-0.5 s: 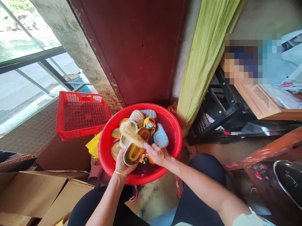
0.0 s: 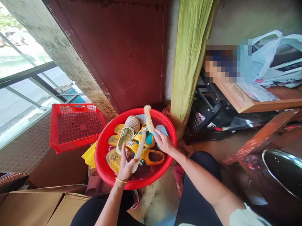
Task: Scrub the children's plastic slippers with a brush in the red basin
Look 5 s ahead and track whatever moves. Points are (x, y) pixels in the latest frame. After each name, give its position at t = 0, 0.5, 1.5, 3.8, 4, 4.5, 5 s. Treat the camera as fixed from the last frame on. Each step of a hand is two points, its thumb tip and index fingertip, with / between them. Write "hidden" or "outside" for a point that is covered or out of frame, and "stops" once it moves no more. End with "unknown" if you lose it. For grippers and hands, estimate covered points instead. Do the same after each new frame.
scrub brush with blue handle: (150, 122) (144, 131) (140, 138) (160, 121) (155, 124) (147, 136) (147, 134)
yellow slipper with blue insole and white strap: (137, 149) (134, 146) (142, 152) (145, 136) (149, 139) (143, 142) (143, 142)
yellow slipper with blue insole and white strap: (114, 161) (114, 161) (114, 161) (114, 161) (114, 161) (122, 164) (124, 162)
left hand: (138, 159)/(126, 142) (137, 155)/(122, 141) (143, 163)/(142, 150) (138, 139)/(135, 134) (142, 139)/(140, 134) (119, 153)/(112, 149) (127, 153)/(125, 148)
right hand: (156, 135)/(153, 129) (154, 148)/(150, 140) (155, 147)/(150, 140) (166, 133)/(163, 127) (162, 135)/(160, 129) (160, 146)/(154, 140) (157, 144)/(153, 137)

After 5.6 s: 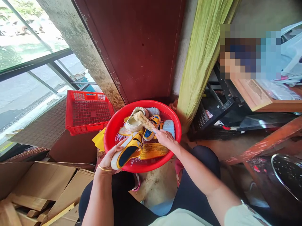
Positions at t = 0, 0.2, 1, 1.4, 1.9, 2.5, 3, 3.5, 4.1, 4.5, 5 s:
scrub brush with blue handle: (147, 123) (145, 127) (147, 143) (143, 141) (154, 141) (148, 119) (144, 131) (164, 116) (161, 121) (160, 123) (161, 120)
yellow slipper with blue insole and white strap: (127, 151) (128, 153) (138, 136) (136, 139) (139, 137) (143, 134) (147, 132) (145, 131) (145, 128) stops
left hand: (124, 148)/(129, 138) (122, 147)/(129, 138) (138, 135)/(136, 130) (136, 139)/(134, 134) unknown
right hand: (156, 136)/(152, 128) (157, 137)/(153, 131) (153, 148)/(149, 148) (146, 145)/(144, 147) (165, 149)/(160, 149) (157, 133)/(154, 126) (161, 138)/(156, 131) (168, 129)/(165, 122) (166, 134)/(162, 128) (164, 134)/(161, 128) (165, 132)/(162, 125)

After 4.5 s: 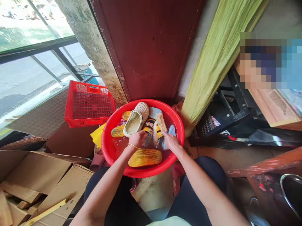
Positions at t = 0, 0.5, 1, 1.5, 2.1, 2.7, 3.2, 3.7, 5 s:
scrub brush with blue handle: (162, 126) (164, 123) (142, 127) (146, 126) (149, 132) (153, 119) (142, 125) (138, 133) (148, 128)
plain yellow clog: (118, 131) (125, 136) (131, 140) (130, 150) (134, 133) (142, 130) (140, 131) (136, 137) hidden
left hand: (146, 135)/(145, 136) (129, 141)/(125, 128) (134, 143)/(129, 132) (126, 157)/(125, 145) (134, 141)/(133, 133) (140, 137)/(140, 125) (145, 140)/(133, 123) (140, 139)/(130, 126) unknown
right hand: (166, 138)/(163, 131) (167, 136)/(165, 128) (156, 141)/(150, 131) (156, 139)/(151, 132) (156, 141)/(151, 134) (158, 135)/(158, 126) (155, 144)/(149, 133) (150, 150)/(143, 140) (160, 145)/(155, 134)

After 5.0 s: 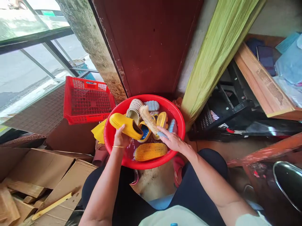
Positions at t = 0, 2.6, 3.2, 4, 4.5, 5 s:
scrub brush with blue handle: (151, 122) (155, 122) (156, 118) (168, 104) (157, 121) (156, 118)
plain yellow clog: hidden (136, 128) (140, 126) (146, 123) (150, 132) (150, 132)
cream clog: (134, 111) (134, 111) (134, 111) (134, 111) (129, 115) (134, 116)
right hand: (162, 138)/(157, 127) (163, 132)/(160, 125) (162, 130)/(162, 123) (167, 121)/(170, 113) (153, 138)/(159, 126) (155, 131)/(158, 123)

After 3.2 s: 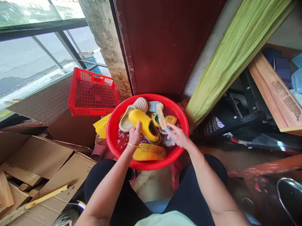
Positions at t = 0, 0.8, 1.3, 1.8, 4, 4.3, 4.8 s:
scrub brush with blue handle: (162, 119) (176, 107) (161, 122) (161, 119) (143, 137) (157, 122) (162, 120)
plain yellow clog: (144, 126) (151, 123) (153, 132) (153, 132) (153, 132) (153, 132) hidden
yellow cartoon slipper with teal insole: hidden hidden hidden (128, 113) (141, 131) (145, 130) (149, 130)
cream clog: (134, 113) (134, 113) (136, 112) (140, 113) (131, 116) stops
left hand: (139, 121)/(144, 123) (151, 126)/(151, 121) (142, 121)/(138, 116) (130, 117)/(131, 121) (133, 125)/(140, 127) (146, 135)/(142, 127) (149, 146)/(153, 136)
right hand: (167, 132)/(167, 124) (173, 124)/(177, 115) (156, 139)/(163, 127) (158, 132)/(162, 124) (151, 151)/(145, 141) (162, 135)/(159, 127) (168, 135)/(166, 126)

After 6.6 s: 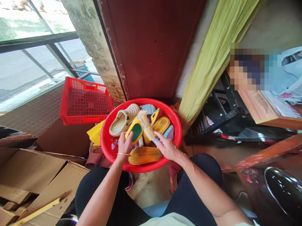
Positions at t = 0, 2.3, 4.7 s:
scrub brush with blue handle: (148, 129) (164, 130) (152, 150)
yellow cartoon slipper with teal insole: (135, 131) (147, 136) hidden
right hand: (157, 142)/(153, 133) (167, 142)/(166, 133) (163, 164)/(155, 154)

